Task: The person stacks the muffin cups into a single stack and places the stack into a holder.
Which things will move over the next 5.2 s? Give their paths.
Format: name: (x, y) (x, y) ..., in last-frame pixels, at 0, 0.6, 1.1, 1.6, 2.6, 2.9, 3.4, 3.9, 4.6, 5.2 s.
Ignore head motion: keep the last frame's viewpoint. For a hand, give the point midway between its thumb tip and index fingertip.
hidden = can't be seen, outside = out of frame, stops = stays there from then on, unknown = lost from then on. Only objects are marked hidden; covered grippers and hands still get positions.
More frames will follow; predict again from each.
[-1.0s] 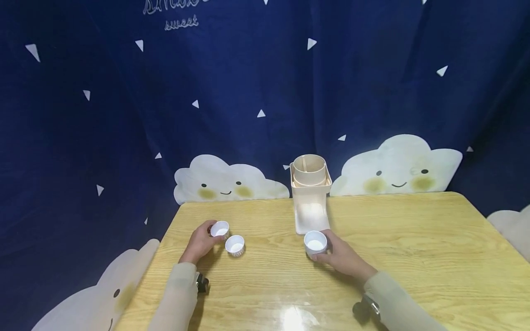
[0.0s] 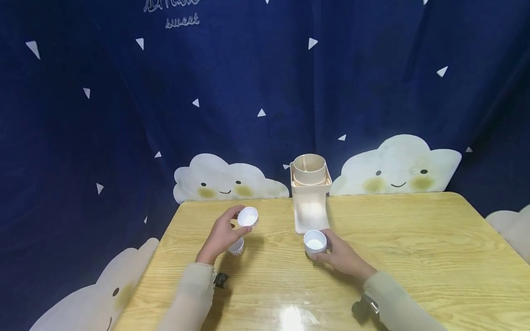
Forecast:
white paper muffin cup: (248, 218) (286, 224) (305, 232) (311, 235) (314, 238) stops
left hand: (250, 217) (288, 224) (308, 231) (313, 233) (316, 236) (315, 237) (315, 239) (307, 242) (282, 242) (246, 240)

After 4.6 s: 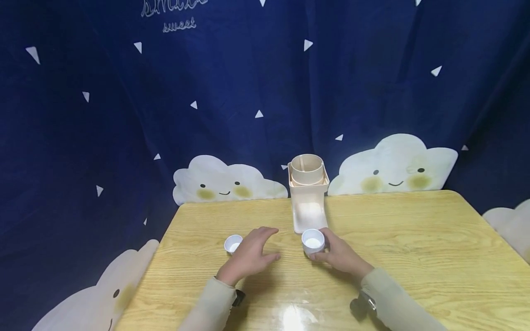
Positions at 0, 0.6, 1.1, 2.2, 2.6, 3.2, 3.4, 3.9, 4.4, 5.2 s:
white paper muffin cup: (234, 245) (234, 245) (234, 245) (237, 244) (238, 244) (239, 244) (242, 244) (258, 240) (272, 238) (300, 230)
left hand: (281, 241) (245, 240) (234, 242) (238, 244) (240, 245) (241, 245) (244, 244) (261, 239) (275, 238) (300, 230)

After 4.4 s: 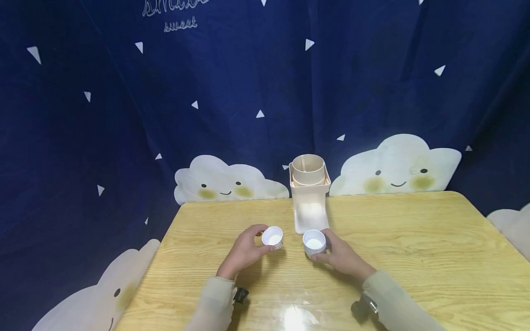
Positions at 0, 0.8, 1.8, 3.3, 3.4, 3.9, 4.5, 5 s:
white paper muffin cup: (272, 238) (301, 231) (313, 238) (314, 241) (314, 241) (314, 241) (324, 238) (330, 240)
stack of white muffin cups: (314, 245) (316, 245) (315, 250) (315, 248) (315, 247) (314, 246) (324, 243) (330, 243)
left hand: (276, 238) (301, 231) (314, 237) (307, 229) (303, 228) (297, 227) (305, 227) (309, 238)
right hand: (315, 246) (315, 246) (315, 247) (314, 246) (314, 245) (313, 239) (323, 237) (328, 239)

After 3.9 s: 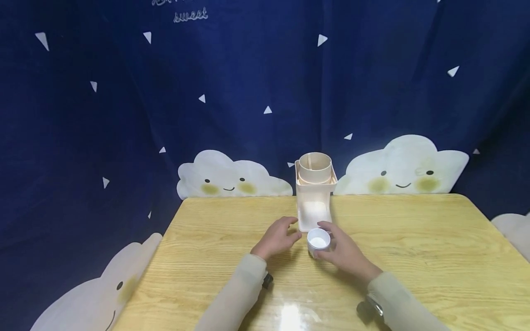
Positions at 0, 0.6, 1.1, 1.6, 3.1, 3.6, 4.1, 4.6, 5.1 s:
white paper muffin cup: (319, 240) (329, 238) (335, 239) (337, 240) (352, 142) (323, 138) (316, 148) (316, 151) (316, 154)
stack of white muffin cups: (319, 245) (329, 242) (335, 243) (337, 243) (350, 151) (322, 146) (316, 155) (316, 158) (315, 160)
left hand: (302, 225) (309, 226) (313, 237) (313, 240) (312, 236) stops
right hand: (318, 238) (327, 236) (333, 238) (334, 239) (348, 141) (323, 135) (316, 148) (318, 154) (318, 158)

